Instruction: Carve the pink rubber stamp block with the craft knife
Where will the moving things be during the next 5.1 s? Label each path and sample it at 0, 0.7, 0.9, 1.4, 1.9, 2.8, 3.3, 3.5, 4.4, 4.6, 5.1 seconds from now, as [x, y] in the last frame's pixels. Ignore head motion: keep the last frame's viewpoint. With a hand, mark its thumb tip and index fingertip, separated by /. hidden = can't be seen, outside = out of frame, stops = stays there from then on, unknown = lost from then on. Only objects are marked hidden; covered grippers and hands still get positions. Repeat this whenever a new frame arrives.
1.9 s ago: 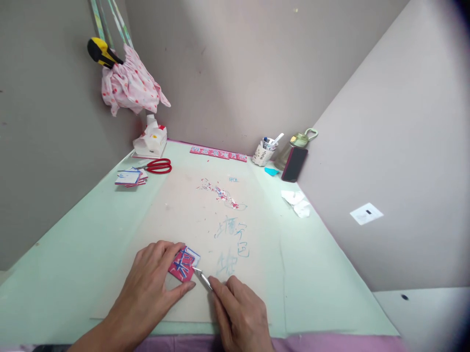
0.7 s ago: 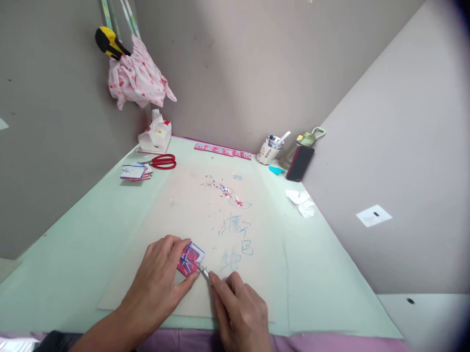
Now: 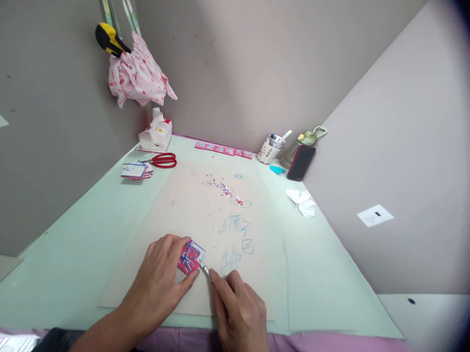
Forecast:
left hand: [192, 262]/[193, 242] [190, 261]/[191, 230] [191, 261]/[190, 229] [190, 262]/[191, 231] [190, 261]/[191, 231] [195, 261]/[194, 249] [195, 259]/[194, 259] [195, 259]/[194, 259] [190, 260]/[191, 262] stops

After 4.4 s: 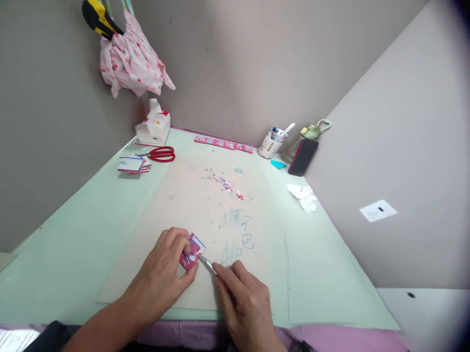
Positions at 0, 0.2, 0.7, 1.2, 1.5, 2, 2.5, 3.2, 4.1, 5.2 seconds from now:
silver craft knife: [211, 268] [208, 269] [205, 264] [204, 260] [206, 266] [204, 261] [205, 264] [206, 263] [206, 259] [210, 258]

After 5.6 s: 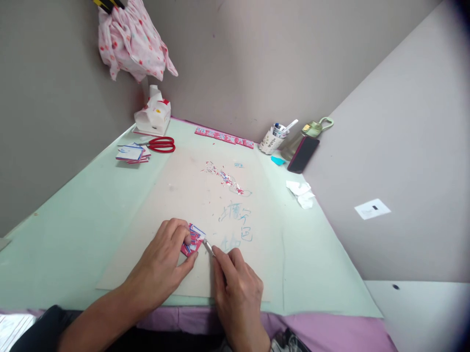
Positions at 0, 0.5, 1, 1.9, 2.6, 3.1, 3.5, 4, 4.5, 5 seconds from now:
left hand: [191, 245]/[190, 248] [190, 246]/[191, 247] [190, 245]/[191, 247] [190, 246]/[191, 249] [187, 248]/[187, 249] [181, 255]/[188, 249] [184, 253]/[198, 251] [195, 248]/[196, 244] [196, 236]/[192, 245] [195, 233]/[195, 241]
right hand: [222, 260]/[213, 249] [223, 260]/[214, 249] [223, 259]/[213, 248] [224, 256]/[214, 248] [224, 249]/[213, 246] [223, 251]/[213, 248] [223, 250]/[214, 249] [222, 251]/[213, 248] [222, 251]/[213, 248] [227, 255]/[217, 248]

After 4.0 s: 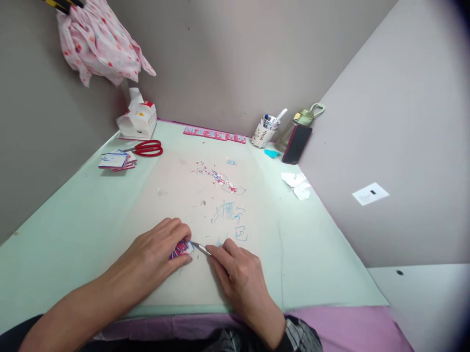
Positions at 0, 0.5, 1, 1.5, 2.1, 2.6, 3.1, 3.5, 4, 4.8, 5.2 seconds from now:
silver craft knife: [204, 250] [204, 250] [207, 251] [203, 253] [202, 249] [201, 249] [202, 248] [199, 247] [201, 249] [211, 238] [201, 241]
left hand: [186, 252]/[187, 248] [186, 240]/[182, 250] [184, 237]/[186, 245] [184, 233]/[184, 244] [185, 231]/[184, 243] [185, 230]/[183, 242] [184, 229]/[183, 242] [183, 229]/[184, 243] [184, 251]/[184, 247] [177, 251]/[181, 243] [178, 254]/[179, 248]
right hand: [213, 253]/[206, 250] [213, 253]/[206, 250] [218, 257]/[208, 250] [216, 260]/[206, 254] [215, 255]/[206, 254] [217, 255]/[208, 254] [216, 255]/[207, 250] [214, 256]/[204, 247] [215, 257]/[206, 247] [224, 245]/[214, 241] [193, 257]/[194, 247]

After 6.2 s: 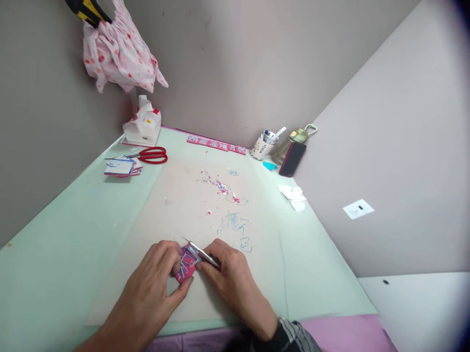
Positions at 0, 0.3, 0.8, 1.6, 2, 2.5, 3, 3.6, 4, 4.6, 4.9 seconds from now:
silver craft knife: [203, 254] [203, 252] [233, 239] [207, 276] [206, 275] [205, 273] [207, 269] [224, 258] [212, 279] [218, 266] [209, 279]
left hand: [180, 267]/[178, 277] [182, 267]/[180, 275] [185, 266]/[183, 269] stops
right hand: [201, 264]/[204, 270] [204, 257]/[202, 267] [242, 248]/[233, 239] [218, 287]/[208, 280] [219, 288]/[208, 283] [218, 288]/[208, 278] [221, 285]/[211, 275] [234, 272]/[222, 264] [219, 280]/[206, 282] [228, 272]/[216, 271] [220, 286]/[209, 282]

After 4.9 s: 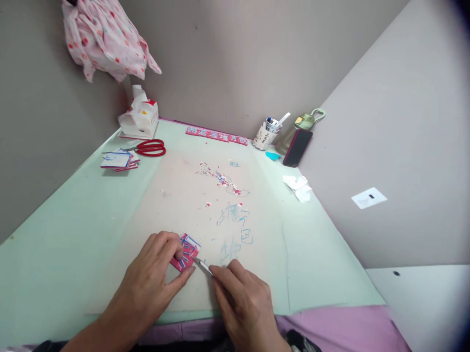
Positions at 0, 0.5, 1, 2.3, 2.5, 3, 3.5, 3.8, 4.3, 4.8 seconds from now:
pink rubber stamp block: [186, 252] [186, 251] [186, 251] [184, 253] [185, 256] [189, 262] [148, 241] [136, 252] [149, 243] [172, 252]
silver craft knife: [208, 270] [203, 265] [205, 267] [218, 258] [217, 257] [229, 255] [252, 243] [265, 213] [270, 239] [254, 239]
left hand: [186, 259]/[184, 258] [186, 258]/[184, 259] [185, 257]/[183, 260] [189, 260]/[192, 243] [179, 271]/[195, 255] [168, 266]/[169, 228] [145, 256]/[134, 221] [117, 272]/[109, 236] [151, 255]/[136, 211] [159, 253]/[157, 225]
right hand: [219, 277]/[208, 273] [216, 277]/[206, 266] [218, 278]/[207, 269] [229, 266]/[217, 261] [229, 268]/[217, 262] [235, 267]/[228, 262] [234, 254]/[220, 255] [250, 225]/[234, 223] [261, 243]/[243, 246] [252, 250]/[232, 247]

